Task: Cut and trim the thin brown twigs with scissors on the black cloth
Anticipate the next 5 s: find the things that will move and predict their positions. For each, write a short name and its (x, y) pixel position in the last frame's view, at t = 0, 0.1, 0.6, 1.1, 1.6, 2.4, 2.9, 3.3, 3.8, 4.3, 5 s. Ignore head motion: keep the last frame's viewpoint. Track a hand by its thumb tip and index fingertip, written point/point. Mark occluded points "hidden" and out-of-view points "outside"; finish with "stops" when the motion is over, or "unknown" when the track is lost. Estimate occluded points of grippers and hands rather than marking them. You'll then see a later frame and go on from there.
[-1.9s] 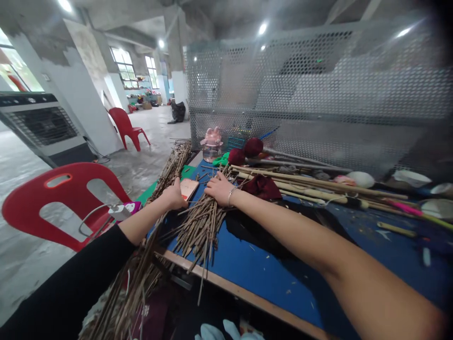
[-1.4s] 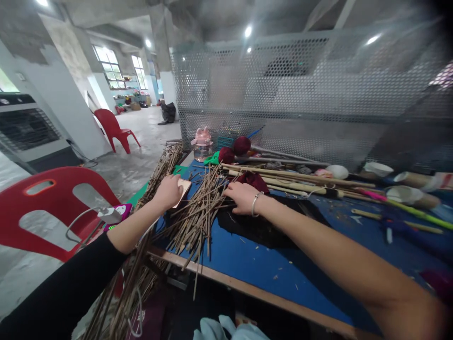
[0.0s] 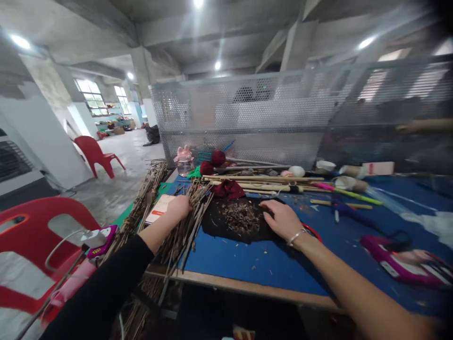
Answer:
scissors with yellow and red handles: (309, 230) (287, 223) (285, 224) (287, 225) (288, 226) (290, 228) (302, 226) stops
small bunch of thin brown twigs: hidden hidden hidden hidden hidden (196, 198) (250, 187) (251, 196) (244, 209) (239, 192) (251, 211)
left hand: (191, 208)/(190, 206) (190, 204)/(187, 205) (190, 201)/(187, 204) (189, 192)/(185, 195) (194, 203)/(189, 205) (195, 202)/(191, 205) (229, 184)/(230, 187) (249, 199)/(244, 205) (237, 183)/(242, 185) (214, 181)/(215, 179) (256, 214)/(255, 217)
right hand: (266, 211)/(259, 207) (287, 220)/(282, 214) (299, 230)/(298, 226) (300, 231)/(299, 228) (300, 231)/(299, 228) (299, 231)/(299, 231) (288, 203)/(288, 200) (275, 179)/(262, 186) (254, 197)/(242, 191) (270, 210)/(246, 193) (254, 197)/(252, 201)

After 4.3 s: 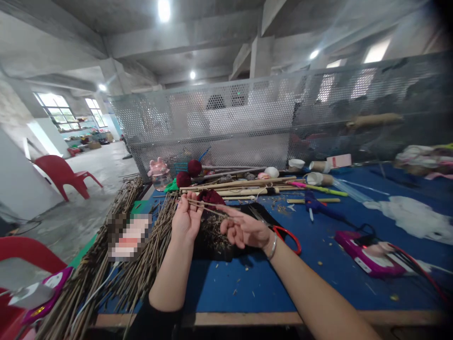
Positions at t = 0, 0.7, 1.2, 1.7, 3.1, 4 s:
scissors with yellow and red handles: (276, 231) (276, 231) (266, 235) (255, 213) (238, 226) (238, 228)
small bunch of thin brown twigs: (211, 208) (227, 226) (203, 210) (225, 201) (225, 216) (229, 236)
left hand: (185, 198)/(185, 196) (231, 229)/(232, 232) (206, 219)/(208, 218) (227, 206)/(227, 209) (230, 220)/(232, 222) (233, 223)/(234, 226)
right hand: (240, 227)/(219, 208) (228, 210)/(228, 214) (270, 243)/(269, 230) (245, 217)/(244, 207) (226, 234)/(230, 211) (226, 232)/(229, 213)

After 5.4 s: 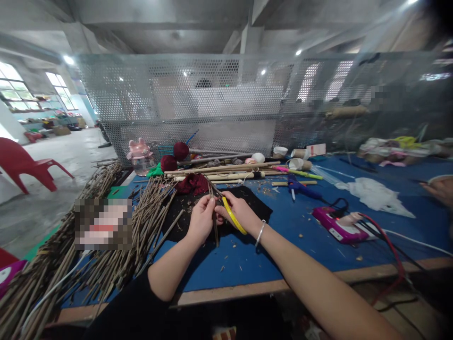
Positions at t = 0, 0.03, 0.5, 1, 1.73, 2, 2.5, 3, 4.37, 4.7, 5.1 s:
small bunch of thin brown twigs: (214, 213) (214, 214) (215, 214) (215, 213) (214, 212) (214, 212) (213, 208) (211, 208) (210, 209) (211, 210) (210, 205)

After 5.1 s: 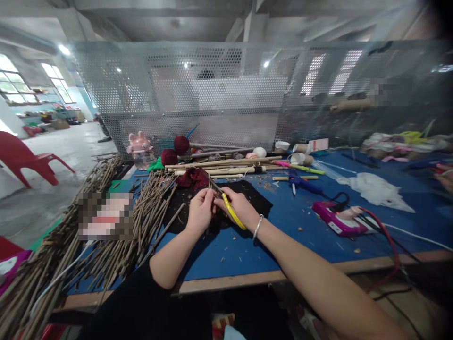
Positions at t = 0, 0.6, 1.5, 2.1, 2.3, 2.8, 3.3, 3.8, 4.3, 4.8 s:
small bunch of thin brown twigs: (211, 198) (214, 195) (211, 194) (212, 195) (212, 193) (213, 190) (209, 187) (211, 188) (210, 189) (214, 190)
right hand: (215, 201)/(216, 196) (214, 205)/(218, 188) (214, 209)/(217, 189) (214, 208)/(216, 192) (215, 205)/(217, 195) (215, 206)/(218, 193) stops

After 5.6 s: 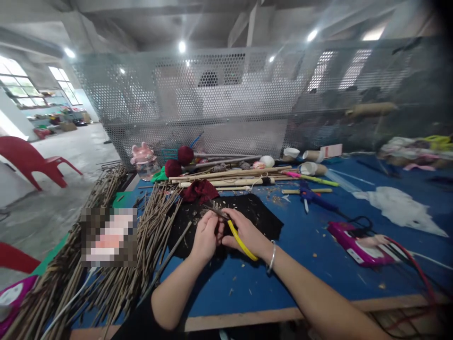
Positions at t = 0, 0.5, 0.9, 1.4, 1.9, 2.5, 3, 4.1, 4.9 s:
right hand: (218, 242)/(221, 213) (222, 239)/(223, 212) (221, 235)/(223, 216) stops

